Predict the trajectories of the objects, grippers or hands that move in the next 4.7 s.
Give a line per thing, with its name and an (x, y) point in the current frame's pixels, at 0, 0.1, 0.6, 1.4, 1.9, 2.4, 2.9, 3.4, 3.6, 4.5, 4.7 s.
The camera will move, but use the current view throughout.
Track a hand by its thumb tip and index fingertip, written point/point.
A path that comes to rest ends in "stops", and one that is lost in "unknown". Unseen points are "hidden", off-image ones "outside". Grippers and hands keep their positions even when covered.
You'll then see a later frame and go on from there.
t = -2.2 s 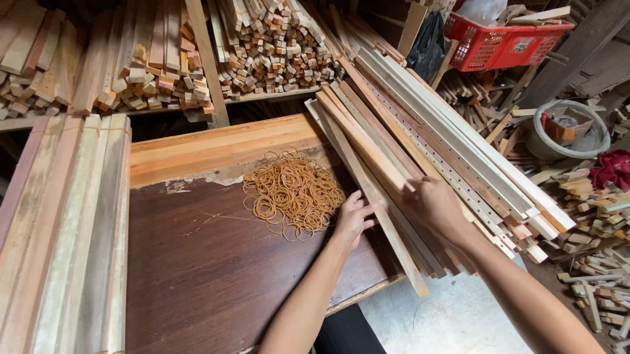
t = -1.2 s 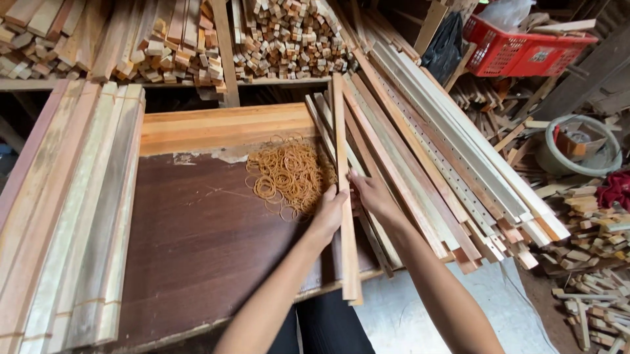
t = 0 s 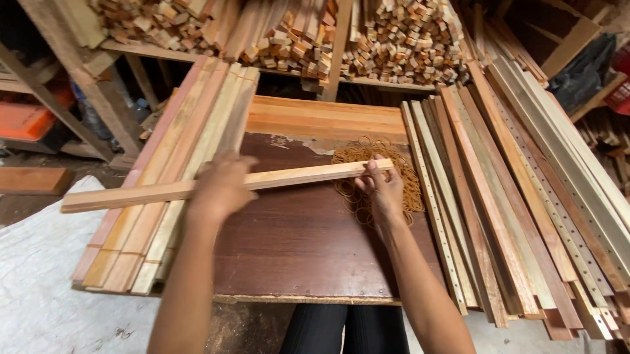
pair of peach-colored wooden slats: (236, 184) (232, 186) (242, 186) (246, 189) (248, 187) (250, 187) (252, 187) (251, 186) (247, 188) (245, 193) (244, 170)
tan rubber band: hidden hidden hidden hidden hidden hidden (388, 174) (389, 171) (367, 177) (376, 192) (372, 208)
left hand: (251, 201)/(255, 167) (314, 193)/(314, 161) (349, 179)/(345, 173) (355, 188)/(347, 177) (346, 182)/(344, 179) (346, 181)/(344, 179) (346, 182)/(344, 180) (346, 183)/(345, 179) (344, 186)/(344, 183) (349, 190)/(353, 193) (349, 194)/(352, 198)
right hand: (372, 160)/(379, 156) (374, 163)/(377, 160) (395, 167)/(372, 162) (384, 168)/(373, 165) (367, 182)/(366, 179) (370, 183)/(370, 178) (392, 174)/(389, 162) (389, 164)/(398, 156) (364, 181)/(374, 165) (411, 188)/(378, 183) (376, 200)/(369, 194)

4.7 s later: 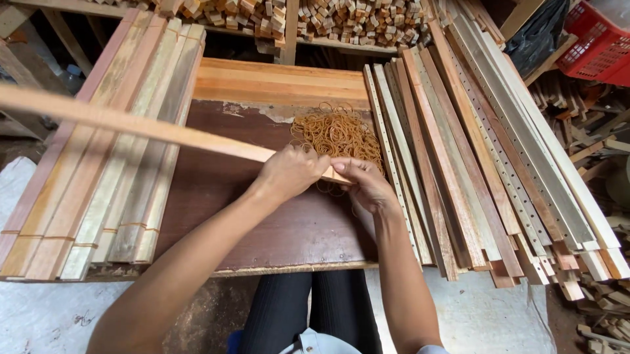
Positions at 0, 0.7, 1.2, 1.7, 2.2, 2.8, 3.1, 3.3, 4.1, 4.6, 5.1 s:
pair of peach-colored wooden slats: (192, 139) (290, 101) (301, 119) (366, 124) (302, 139) (187, 154) (176, 159) (191, 160) (199, 158) (197, 159) (194, 161)
tan rubber band: (333, 174) (330, 187) (317, 215) hidden hidden (17, 185) (17, 185) hidden hidden hidden hidden
left hand: (309, 161)/(313, 165) (327, 159)/(296, 132) (323, 187)/(304, 159) (305, 186)/(309, 157) (214, 167)/(220, 150) (179, 152)/(168, 126) (324, 143)/(311, 123) (325, 144)/(308, 139) (328, 145)/(311, 142) (327, 155)/(314, 145) (323, 154)/(313, 146)
right hand: (336, 166)/(330, 160) (331, 191)/(328, 179) (311, 206)/(307, 203) (347, 136)/(351, 120) (436, 117)/(433, 121) (338, 116)/(340, 114) (342, 117)/(338, 119) (349, 119)/(335, 123) (339, 153)/(351, 151) (358, 127)/(364, 122) (348, 129)/(356, 119)

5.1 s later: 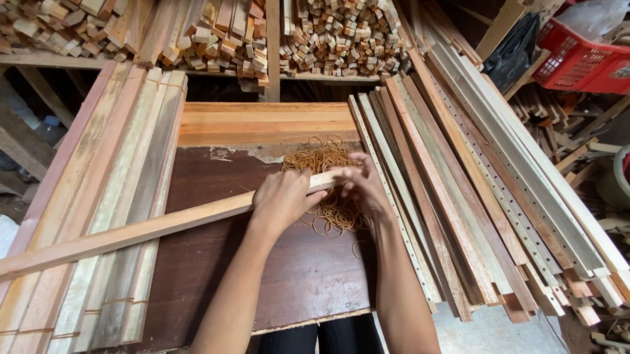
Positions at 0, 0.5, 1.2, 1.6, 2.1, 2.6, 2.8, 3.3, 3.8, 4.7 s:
pair of peach-colored wooden slats: (182, 219) (180, 219) (179, 222) (172, 169) (259, 107) (286, 119) (290, 128) (301, 132) (301, 129) (294, 140)
tan rubber band: (345, 174) (331, 174) (345, 195) (350, 213) (328, 233) (316, 246) (317, 258) (316, 255) (310, 255) (309, 253)
left hand: (318, 197)/(306, 188) (319, 193)/(324, 175) (325, 211)/(330, 191) (327, 221)/(327, 204) (318, 194)/(301, 172) (302, 209)/(296, 190) (313, 217)/(307, 199) (321, 222)/(313, 204) (317, 219)/(315, 197) (311, 212)/(293, 191)
right hand: (341, 169)/(347, 155) (322, 184)/(324, 181) (382, 192)/(364, 196) (356, 214)/(344, 206) (331, 231)/(324, 220) (305, 250)/(301, 248) (306, 266)/(302, 254) (308, 260)/(300, 243) (310, 259)/(299, 242) (308, 264)/(295, 243)

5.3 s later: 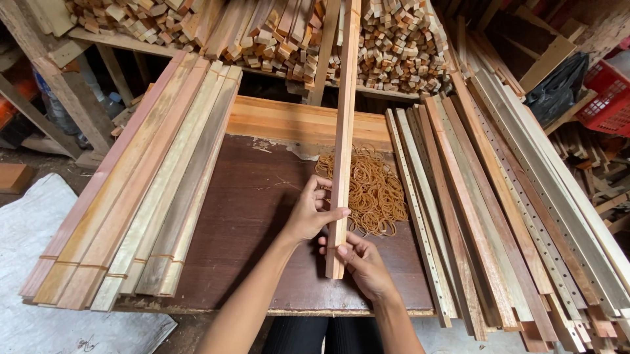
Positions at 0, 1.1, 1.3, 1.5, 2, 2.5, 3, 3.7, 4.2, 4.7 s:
pair of peach-colored wooden slats: (345, 136) (256, 174) (215, 196) (197, 184) (181, 172) (182, 172) (181, 172) (178, 172) (180, 164) (180, 164)
tan rubber band: (336, 248) hidden hidden hidden hidden hidden (142, 262) (138, 262) stops
left hand: (348, 213)/(332, 189) (248, 265)/(241, 216) (200, 265)/(199, 228) (173, 248)/(176, 220) (148, 227)/(151, 212) (148, 228)/(149, 208) (148, 232)/(151, 213) (117, 216)/(80, 220) (164, 211)/(119, 175) (409, 226)/(392, 211)
right hand: (336, 249)/(326, 232) (216, 308)/(241, 224) (169, 307)/(208, 224) (158, 279)/(195, 218) (135, 260)/(180, 211) (133, 255)/(180, 206) (146, 242)/(186, 203) (128, 254)/(181, 194) (161, 236)/(197, 194) (403, 241)/(401, 234)

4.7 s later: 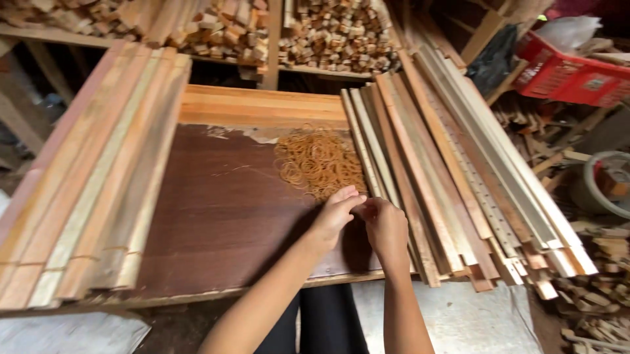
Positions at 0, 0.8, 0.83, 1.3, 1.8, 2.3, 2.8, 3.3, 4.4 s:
pair of pale whitish wooden slats: (372, 172) (371, 177) (371, 177) (363, 178) (360, 179) (364, 178) (351, 182) (264, 173) (181, 173)
left hand: (368, 196)/(353, 186) (378, 198)/(361, 184) (377, 198)/(360, 185) (366, 203)/(354, 187) (369, 184)/(355, 185) (360, 188)/(361, 183) (361, 209)/(346, 187) (231, 198)/(242, 177) (295, 165)/(291, 141)
right hand: (363, 211)/(362, 205) (387, 203)/(384, 190) (387, 201)/(385, 190) (382, 185)/(388, 189) (359, 167)/(375, 178) (358, 182)/(364, 172) (348, 156)/(348, 162) (362, 129)/(364, 126) (317, 143)/(340, 141)

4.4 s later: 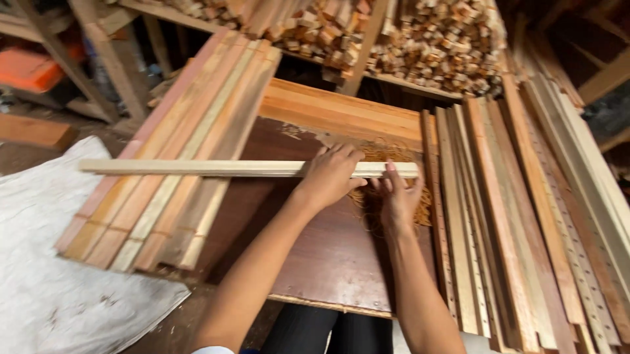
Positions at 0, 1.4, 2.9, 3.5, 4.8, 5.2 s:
left hand: (361, 184)/(363, 158) (375, 177)/(366, 169) (368, 178)/(358, 170) (380, 168)/(358, 181) (375, 165)/(354, 179) (374, 166)/(354, 182)
right hand: (389, 164)/(412, 165) (419, 164)/(405, 163) (405, 168)/(395, 169) (424, 165)/(408, 166) (405, 169)/(407, 168) (410, 171)/(418, 159)

